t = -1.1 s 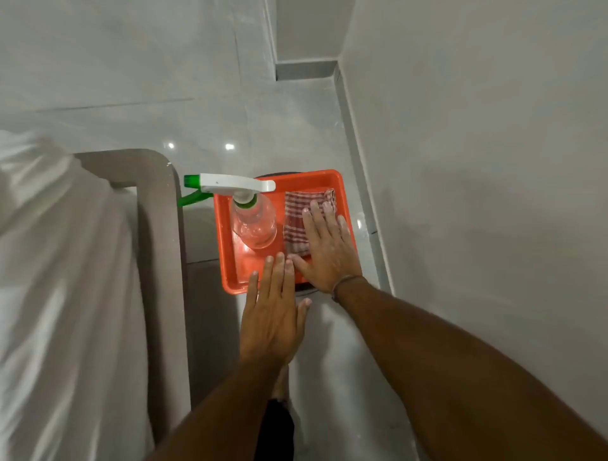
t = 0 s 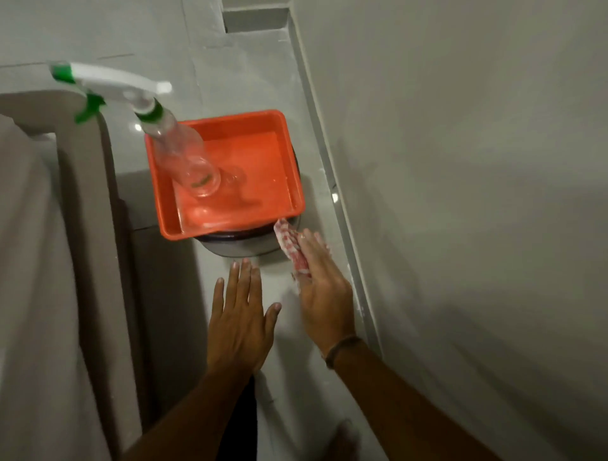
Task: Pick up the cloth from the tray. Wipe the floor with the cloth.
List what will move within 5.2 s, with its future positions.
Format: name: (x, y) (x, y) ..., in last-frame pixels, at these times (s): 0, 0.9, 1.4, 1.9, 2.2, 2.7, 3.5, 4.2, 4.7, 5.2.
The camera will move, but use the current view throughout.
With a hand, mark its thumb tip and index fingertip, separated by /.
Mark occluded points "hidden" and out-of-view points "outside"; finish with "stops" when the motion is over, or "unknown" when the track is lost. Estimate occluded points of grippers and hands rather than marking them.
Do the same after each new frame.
red and white checkered cloth: (293, 250) (320, 277) (331, 254) (343, 298) (359, 368) (341, 295) (342, 300) (365, 391) (341, 292) (345, 306)
left hand: (277, 305)/(253, 272) (297, 326)/(283, 299) stops
right hand: (296, 276)/(307, 246) (308, 287)/(313, 265) (319, 262)/(328, 242) (332, 304)/(341, 284) (352, 372)/(360, 358) (330, 302)/(341, 282) (329, 307)/(343, 286) (354, 394)/(362, 373) (329, 302)/(344, 281) (333, 311)/(347, 292)

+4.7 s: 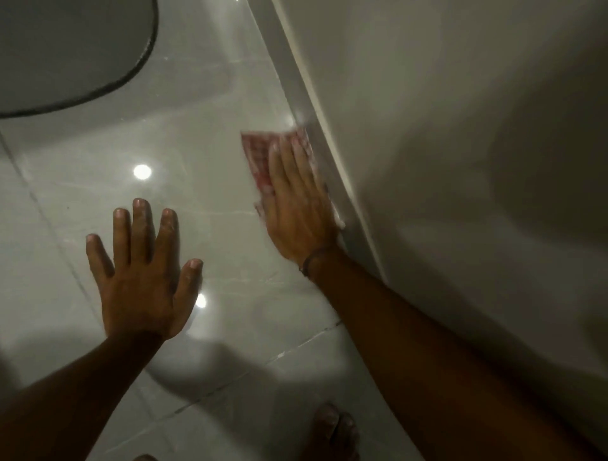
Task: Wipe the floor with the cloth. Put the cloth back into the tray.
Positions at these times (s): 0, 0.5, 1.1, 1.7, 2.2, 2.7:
red and white checkered cloth: (283, 175) (296, 203) (292, 188) (331, 289) outside hidden
left hand: (191, 257)/(156, 211) (193, 259)/(158, 209) (194, 261)/(157, 208) (193, 264)/(161, 215) outside unknown
right hand: (263, 199)/(287, 151) (273, 217)/(296, 173) (262, 199)/(288, 155) (328, 310)/(333, 270) outside/(343, 414) unknown

